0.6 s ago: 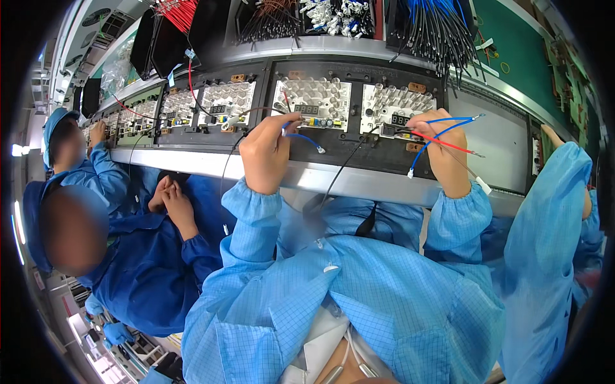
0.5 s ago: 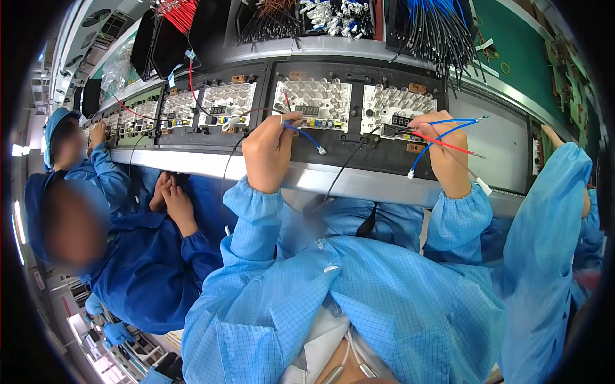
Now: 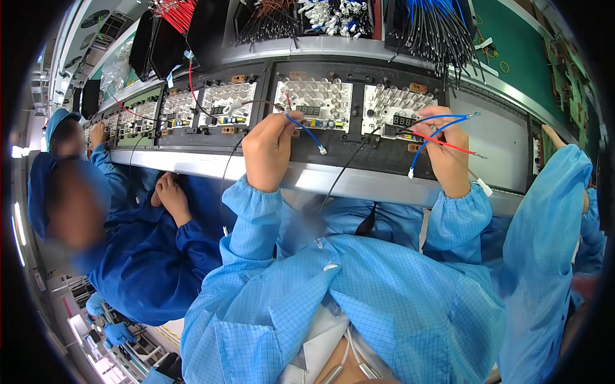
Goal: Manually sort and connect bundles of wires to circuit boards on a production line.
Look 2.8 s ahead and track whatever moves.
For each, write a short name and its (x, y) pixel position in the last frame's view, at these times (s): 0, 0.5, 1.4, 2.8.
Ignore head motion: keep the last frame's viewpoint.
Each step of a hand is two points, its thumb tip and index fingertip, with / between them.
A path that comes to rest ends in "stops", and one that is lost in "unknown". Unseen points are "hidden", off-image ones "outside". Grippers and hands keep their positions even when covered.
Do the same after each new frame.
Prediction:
blue wire with white connector: (307, 130) (304, 113) (302, 90) (311, 71)
blue wire with white connector: (445, 126) (435, 124) (405, 95) (395, 84)
left hand: (291, 123)/(296, 113) (292, 111)/(291, 105) (288, 92)/(286, 90) (285, 122)/(287, 117)
right hand: (422, 127)/(421, 115) (416, 142)/(413, 121) (398, 113)/(391, 96) (398, 32)/(408, 40)

